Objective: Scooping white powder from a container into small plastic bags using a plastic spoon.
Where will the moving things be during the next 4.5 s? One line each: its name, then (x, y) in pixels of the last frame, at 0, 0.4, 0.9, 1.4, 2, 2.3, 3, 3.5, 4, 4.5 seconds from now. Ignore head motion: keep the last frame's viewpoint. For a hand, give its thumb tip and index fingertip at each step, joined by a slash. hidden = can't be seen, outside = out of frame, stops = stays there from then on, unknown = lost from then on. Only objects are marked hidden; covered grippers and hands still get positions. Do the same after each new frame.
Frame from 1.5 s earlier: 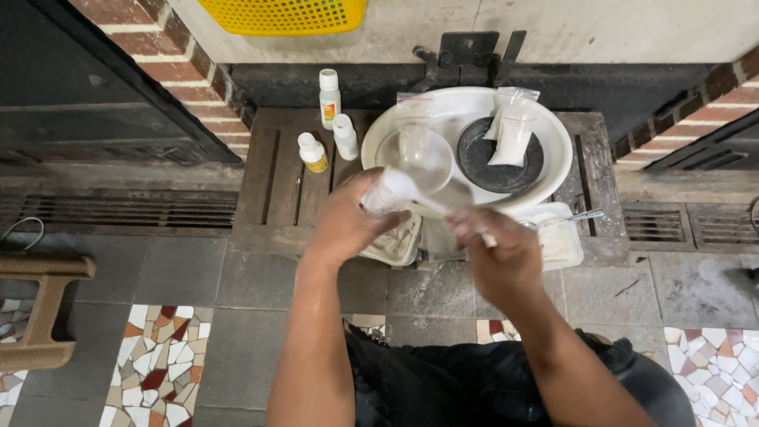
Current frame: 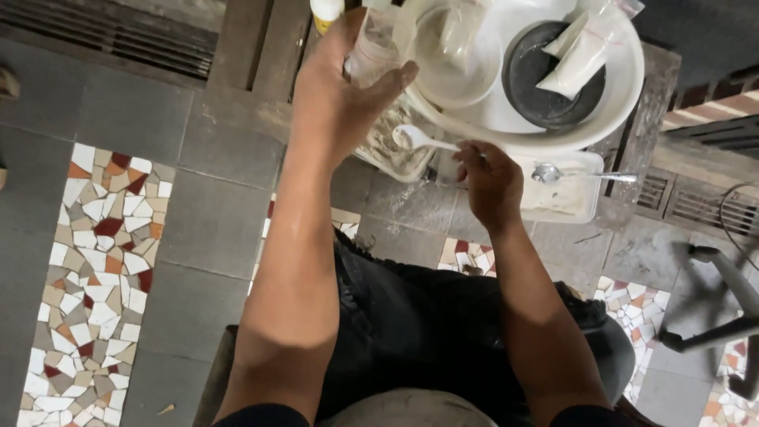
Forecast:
small clear zip bag: (377, 50) (385, 62) (390, 63) (396, 95) (403, 102) (364, 45) (354, 32) (368, 33) (394, 92) (407, 101)
white plastic spoon: (434, 142) (437, 146) (434, 148) (510, 133) (484, 131) (430, 132) (406, 142) (428, 135) (494, 113) (471, 129)
left hand: (410, 67)/(386, 9) (415, 79)/(386, 3) (419, 90)/(399, 31) (410, 133)/(402, 63) (425, 135)/(418, 67) (399, 71)/(380, 29) (386, 43)/outside (396, 56)/(377, 11) (411, 121)/(400, 67) (420, 130)/(424, 79)
right hand: (465, 147)/(456, 152) (464, 156)/(455, 155) (465, 150)/(455, 149) (564, 144)/(555, 149) (531, 161)/(511, 183) (461, 159)/(454, 150) (429, 153)/(423, 154) (459, 137)/(451, 136) (547, 127)/(529, 125) (486, 150)/(486, 154)

